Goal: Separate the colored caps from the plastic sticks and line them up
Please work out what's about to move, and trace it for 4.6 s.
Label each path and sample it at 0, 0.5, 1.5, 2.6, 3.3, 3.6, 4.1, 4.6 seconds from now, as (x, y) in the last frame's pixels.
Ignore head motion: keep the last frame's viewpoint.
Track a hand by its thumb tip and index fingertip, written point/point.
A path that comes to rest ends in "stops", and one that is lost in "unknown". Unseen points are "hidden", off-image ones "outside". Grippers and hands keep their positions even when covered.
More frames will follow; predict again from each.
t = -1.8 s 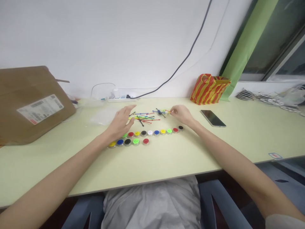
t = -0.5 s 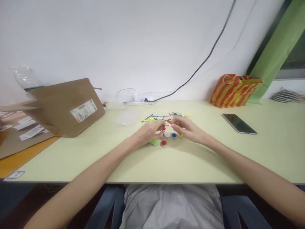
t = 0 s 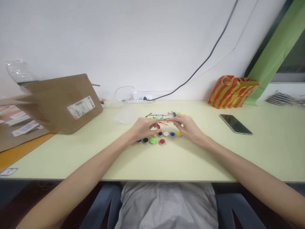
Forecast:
red round cap: (158, 127) (159, 125) (173, 139) (171, 140) stops
black round cap: (176, 114) (176, 114) (176, 114) (176, 114) (176, 114) (177, 116) (166, 115) (165, 113)
black plastic stick: (177, 115) (177, 115) (177, 115) (177, 115) (177, 115) (179, 117) (169, 114) (165, 112)
left hand: (162, 130)/(154, 130) (162, 130)/(155, 128) (160, 123)/(163, 120) (160, 124)/(165, 119) (160, 125)/(166, 121) (160, 125)/(165, 121) (162, 126)/(166, 126) (161, 123)/(163, 115)
right hand: (175, 122)/(168, 122) (174, 118)/(167, 114) (174, 136)/(172, 141) (176, 125)/(174, 126) (181, 119)/(180, 122) (182, 118)/(181, 120) (174, 116)/(174, 117) (164, 126)/(168, 122)

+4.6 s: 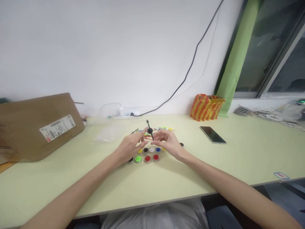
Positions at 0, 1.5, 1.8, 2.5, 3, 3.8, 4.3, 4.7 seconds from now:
black round cap: (150, 130) (150, 147) (146, 147) (145, 142) (150, 147) (165, 158) stops
black plastic stick: (150, 130) (154, 143) (156, 134) hidden hidden hidden hidden hidden
left hand: (147, 141)/(150, 132) (152, 150)/(149, 151) (147, 147)/(145, 148) (150, 146)/(144, 143) (155, 152)/(148, 148) (148, 142)/(151, 137) stops
right hand: (150, 143)/(154, 139) (152, 147)/(155, 149) (158, 137)/(160, 140) (156, 138)/(152, 138) (152, 146)/(152, 148) (167, 159)/(168, 160) (171, 129)/(168, 129) (169, 132)/(168, 135)

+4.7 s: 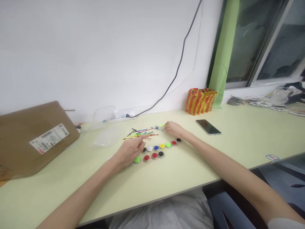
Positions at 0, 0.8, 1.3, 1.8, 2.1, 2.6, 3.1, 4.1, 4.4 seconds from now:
white round cap: (162, 128) (166, 124) (151, 131) (147, 141) (148, 142) (140, 139) (144, 140) (150, 141) (152, 138)
white plastic stick: hidden (167, 124) (152, 132) (148, 140) (150, 140) (154, 138) (150, 131) hidden hidden
left hand: (144, 143)/(149, 138) (144, 143)/(148, 138) (151, 135)/(152, 131) (150, 142)/(149, 139) (150, 141)/(151, 142) (141, 138)/(142, 141) (145, 140)/(145, 140) (153, 146)/(150, 143) (154, 145)/(154, 136)
right hand: (166, 129)/(165, 132) (171, 123)/(167, 119) (154, 133)/(150, 127) (150, 143)/(146, 140) (153, 142)/(150, 139) (154, 141)/(155, 142) (158, 130)/(151, 122) (149, 139)/(153, 146) (155, 138)/(156, 140)

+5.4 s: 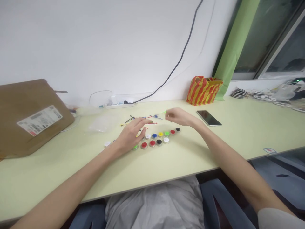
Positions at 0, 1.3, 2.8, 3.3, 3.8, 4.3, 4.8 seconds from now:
yellow round cap: hidden (166, 112) (149, 133) (145, 130) (147, 128) (148, 129) (176, 141)
yellow plastic stick: hidden (163, 113) (149, 129) (151, 120) hidden hidden hidden
left hand: (145, 128)/(153, 123) (145, 129)/(153, 123) (147, 138)/(149, 138) (143, 134)/(141, 134) (147, 132)/(144, 132) (151, 133)/(146, 132) (142, 129)/(148, 127)
right hand: (168, 120)/(168, 122) (167, 114)/(164, 114) (148, 135)/(149, 134) (156, 121)/(155, 122) (153, 123)/(149, 123) (149, 129)/(149, 129) (178, 145)/(180, 142)

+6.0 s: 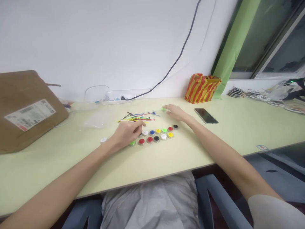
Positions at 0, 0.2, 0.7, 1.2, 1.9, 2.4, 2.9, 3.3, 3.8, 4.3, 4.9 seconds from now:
green round cap: (164, 110) (164, 110) (164, 110) (164, 110) (163, 108) (148, 104) (143, 123) (145, 128) (148, 130) (142, 123) (140, 128)
green plastic stick: (163, 110) (163, 110) (163, 110) (162, 109) (161, 108) (147, 102) (144, 119) (146, 121) (149, 122) (144, 119) (146, 119)
left hand: (140, 127)/(145, 127) (140, 127)/(145, 128) (140, 127)/(145, 128) (140, 128)/(145, 129) (140, 128)/(145, 129) (144, 125)/(147, 115) (146, 126)/(147, 123) (144, 132)/(145, 130) (146, 134)/(145, 133) (139, 128)/(140, 131) (142, 129)/(140, 129)
right hand: (168, 113)/(163, 108) (168, 114)/(164, 109) (169, 112)/(164, 106) (166, 112)/(163, 107) (163, 111)/(161, 108) (149, 108)/(150, 106) (144, 123)/(148, 121) (144, 125)/(147, 126) (145, 127)/(148, 127) (146, 121)/(145, 124) (156, 118)/(147, 111)

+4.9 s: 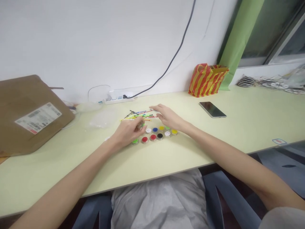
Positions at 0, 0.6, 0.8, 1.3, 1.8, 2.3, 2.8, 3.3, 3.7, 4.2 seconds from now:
green round cap: (141, 125) (142, 119) (143, 120) (146, 118) (183, 125) (179, 128) stops
left hand: (144, 126)/(142, 126) (142, 122)/(143, 118) (145, 123)/(143, 119) (147, 124)/(142, 117) (142, 120)/(140, 118) (142, 122)/(142, 118) (143, 124)/(146, 115) (143, 124)/(147, 112) stops
right hand: (158, 114)/(148, 108) (144, 119)/(142, 125) (143, 117)/(143, 122) (150, 116)/(149, 118) (185, 126)/(185, 125) (180, 131)/(182, 127) (180, 131)/(180, 127) (181, 128)/(177, 122) (180, 127)/(175, 122) (165, 109)/(165, 107)

